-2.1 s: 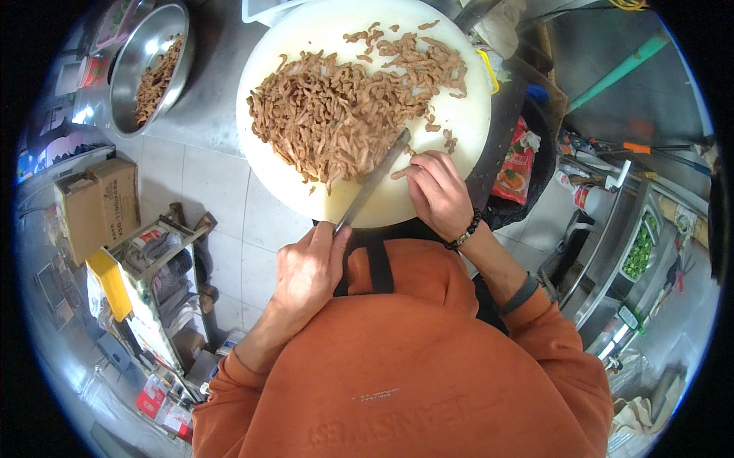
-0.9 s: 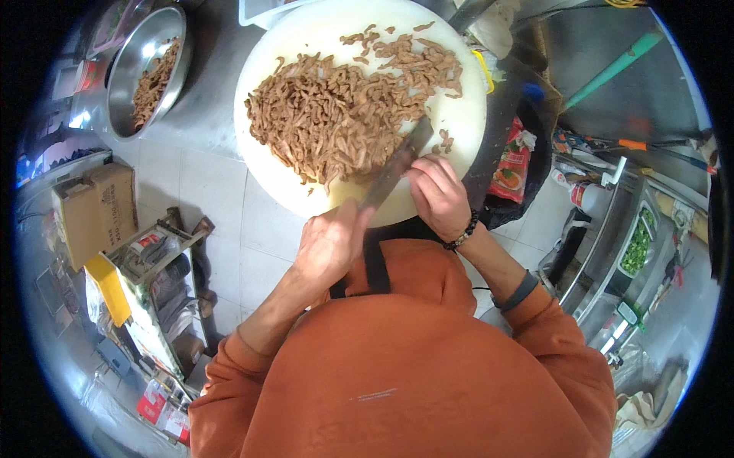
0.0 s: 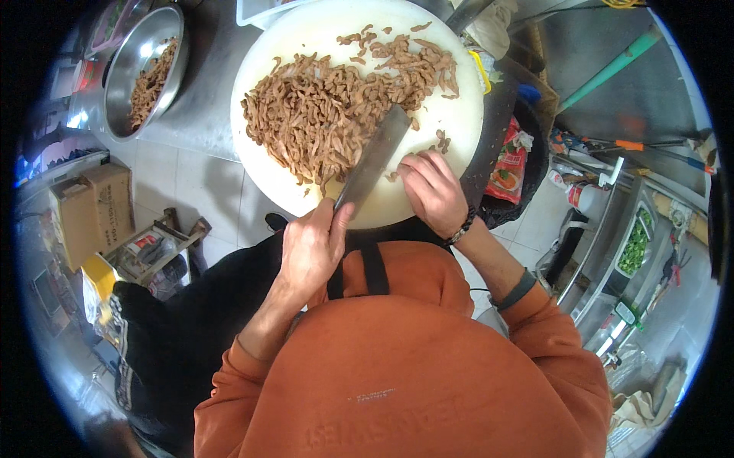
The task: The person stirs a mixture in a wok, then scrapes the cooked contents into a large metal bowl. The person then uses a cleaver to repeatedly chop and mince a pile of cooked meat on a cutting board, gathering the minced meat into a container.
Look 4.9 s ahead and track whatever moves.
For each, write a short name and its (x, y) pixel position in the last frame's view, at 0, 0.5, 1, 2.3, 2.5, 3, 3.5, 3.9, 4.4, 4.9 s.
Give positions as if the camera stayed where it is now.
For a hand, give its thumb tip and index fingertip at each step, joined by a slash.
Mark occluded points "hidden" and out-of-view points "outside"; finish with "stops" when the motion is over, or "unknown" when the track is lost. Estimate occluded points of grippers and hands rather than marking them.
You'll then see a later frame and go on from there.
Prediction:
steel cleaver with wooden handle: (373, 160) (388, 175) (388, 176) (385, 181) (393, 170) (399, 157) (389, 170) (366, 154) (368, 179) (377, 179)
cooked meat strip: hidden hidden hidden hidden hidden hidden hidden (425, 80) (418, 142) (407, 160)
left hand: (349, 207)/(329, 223) (359, 224)/(344, 234) (361, 224)/(344, 234) (355, 230)/(338, 241) (364, 219)/(351, 229) (368, 208)/(352, 218) (361, 208)/(342, 220) (342, 195)/(329, 211) (340, 224)/(323, 239) (348, 227)/(331, 239)
right hand: (411, 178)/(406, 170) (406, 184)/(404, 175) (406, 186)/(405, 177) (419, 173)/(415, 162) (416, 173)/(415, 164) (415, 171)/(415, 166) (421, 73)/(419, 54) (427, 87)/(422, 71) (431, 155)/(416, 141) (418, 169)/(409, 159)

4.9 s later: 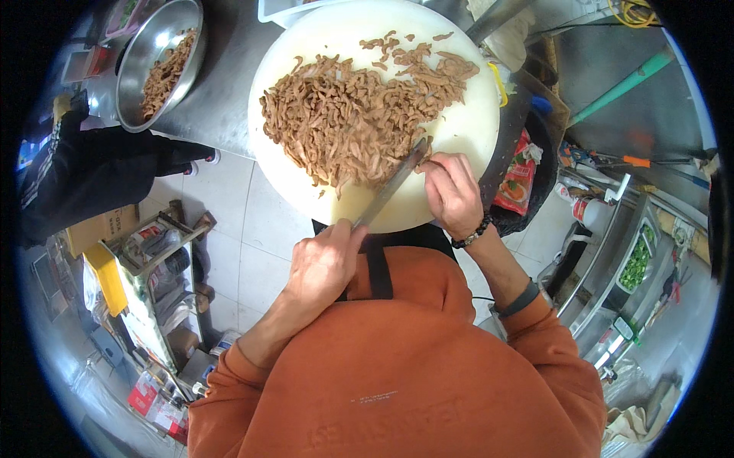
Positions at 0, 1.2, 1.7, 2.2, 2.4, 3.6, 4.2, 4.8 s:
steel cleaver with wooden handle: (392, 184) (396, 175) (384, 167) (404, 170) (418, 152) (393, 157) (404, 164) (417, 170)
cooked meat strip: hidden (441, 97) (426, 149) (424, 158) (425, 158) hidden hidden hidden
cooked meat strip: hidden hidden hidden hidden hidden (437, 141) (421, 173) (421, 171)
left hand: (361, 231)/(344, 242) (364, 221)/(346, 234) (358, 207)/(341, 224) (374, 219)/(357, 231) (385, 202)/(370, 210) (368, 198)/(350, 212) (375, 213)/(356, 227) (381, 220)/(366, 230)
right hand: (432, 177)/(425, 166) (450, 113)/(443, 98) (444, 154)/(433, 142) (430, 168)/(428, 159) (432, 168)/(430, 159) (445, 172)/(438, 154) (444, 169)/(440, 156) (437, 170)/(434, 157)

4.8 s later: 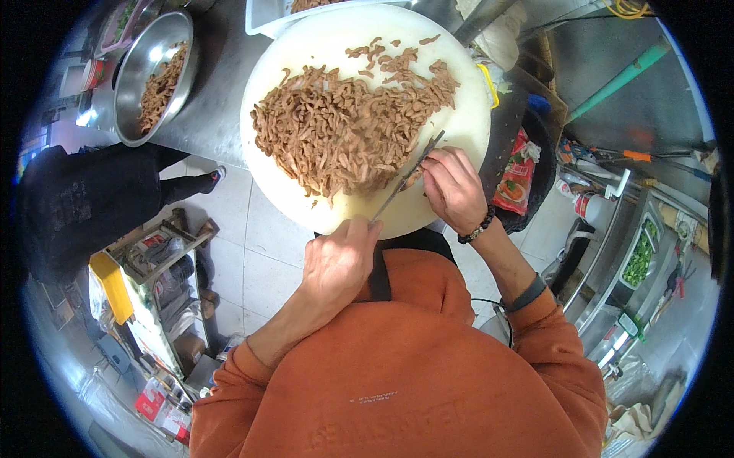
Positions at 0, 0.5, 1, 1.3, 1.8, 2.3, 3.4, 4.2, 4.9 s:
steel cleaver with wooden handle: (407, 177) (414, 168) (417, 158) (412, 162) (395, 188) (405, 168) (395, 173) (404, 185) (384, 163)
cooked meat strip: hidden hidden hidden hidden hidden hidden hidden (441, 73) (418, 166)
left hand: (373, 228)/(358, 239) (380, 220)/(366, 228) (386, 208)/(369, 218) (382, 211)/(365, 221) (363, 239)/(347, 248) (380, 215)/(363, 226) (367, 212)/(349, 225) (372, 228)/(352, 239) (358, 208)/(340, 224)
right hand: (429, 176)/(425, 163) (427, 178)/(424, 167) (429, 174)/(427, 166) (423, 189)/(421, 178) (420, 189)/(416, 177) (419, 193)/(417, 182) (415, 193)/(415, 186) (449, 86)/(450, 72) (424, 164)/(422, 161)

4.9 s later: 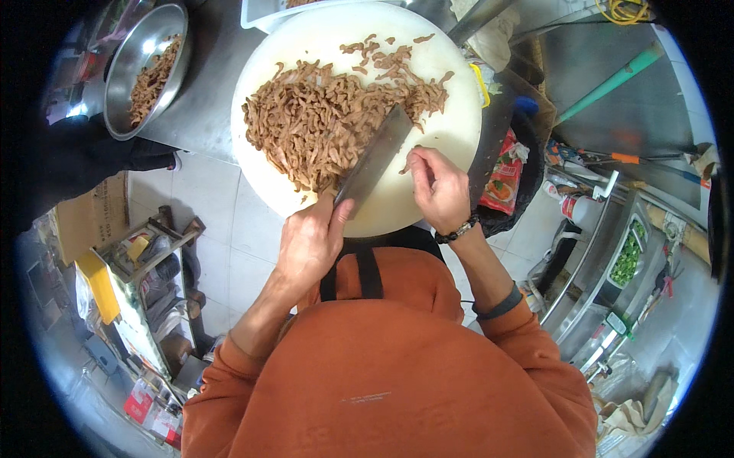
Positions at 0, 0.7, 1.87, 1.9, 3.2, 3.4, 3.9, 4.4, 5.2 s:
steel cleaver with wooden handle: (375, 159) (404, 162) (374, 163) (374, 163) (387, 186) (375, 174) (370, 172) (373, 176) (377, 192)
left hand: (348, 204)/(330, 220) (376, 210)/(361, 221) (350, 206)/(333, 222) (349, 205)/(332, 222) (356, 232)/(337, 246) (350, 215)/(332, 232) (346, 212)/(329, 230) (349, 223)/(331, 242) (351, 240)/(333, 253)
right hand: (414, 161)/(413, 158) (421, 167)/(420, 162) (415, 86)/(413, 80) (417, 84)/(416, 79) (440, 112)/(434, 99) (433, 114)/(427, 105) (417, 187)/(411, 179) (424, 180)/(418, 171) (416, 175)/(416, 169)

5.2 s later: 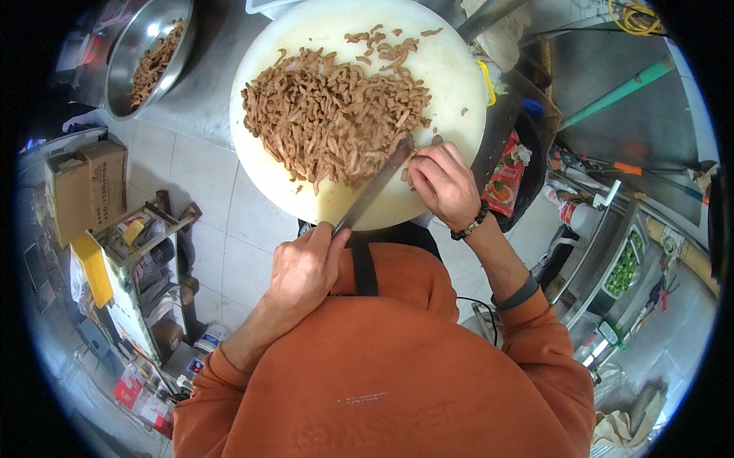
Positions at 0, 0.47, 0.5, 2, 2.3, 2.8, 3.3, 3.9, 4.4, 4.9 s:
steel cleaver with wooden handle: (375, 185) (383, 157) (380, 161) (397, 152) (384, 189) (385, 194) (358, 160) (370, 154) (375, 157) (371, 185)
cooked meat strip: hidden hidden hidden hidden hidden hidden hidden (412, 51) (399, 164) (401, 167)
left hand: (345, 234)/(327, 245) (354, 205)/(334, 221) (350, 213)/(330, 228) (367, 205)/(348, 219) (352, 235)/(333, 244) (350, 234)/(332, 243) (330, 209)/(311, 227) (340, 192)/(319, 207) (343, 198)/(323, 211) (335, 230)/(316, 240)
right hand: (416, 171)/(416, 165) (432, 167)/(426, 159) (438, 164)/(432, 154) (434, 189)/(430, 173) (422, 198)/(417, 185) (417, 197)/(416, 186) (426, 116)/(420, 104) (423, 55)/(421, 46) (415, 175)/(403, 163) (413, 181)/(404, 167)

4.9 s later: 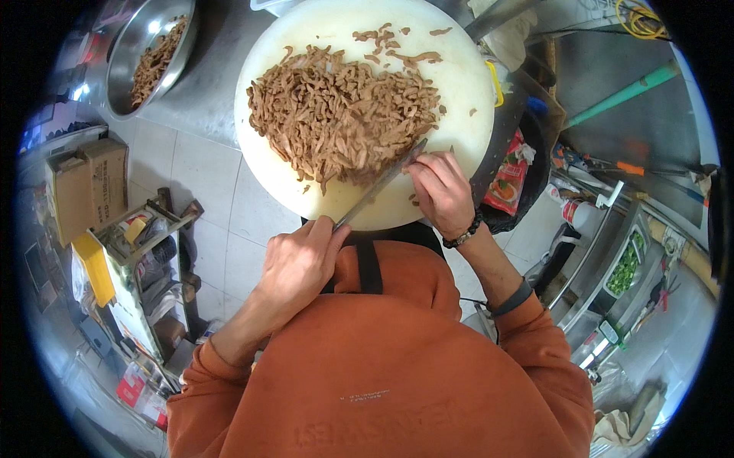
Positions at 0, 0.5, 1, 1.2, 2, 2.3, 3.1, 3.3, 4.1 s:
steel cleaver with wooden handle: (380, 185) (397, 150) (386, 169) (383, 159) (387, 179) (393, 182) (390, 179) (402, 166) (290, 131)
long cooked meat strip: (425, 56) (425, 56) (414, 62) (438, 75) (407, 180) (406, 180) (406, 176) (406, 180) hidden
left hand: (343, 231)/(324, 241) (365, 196)/(349, 207) (356, 207)/(336, 220) (352, 198)/(333, 212) (349, 228)/(330, 240) (355, 231)/(336, 239) (358, 227)/(339, 238) (372, 216)/(353, 227) (268, 165)/(290, 187)
right hand: (420, 181)/(412, 167) (420, 180)/(412, 168) (431, 65)/(420, 56) (451, 84)/(448, 74) (414, 185)/(413, 171) (413, 185)/(412, 170) (411, 180)/(413, 174) (412, 180)/(414, 174) (416, 108)/(417, 92)

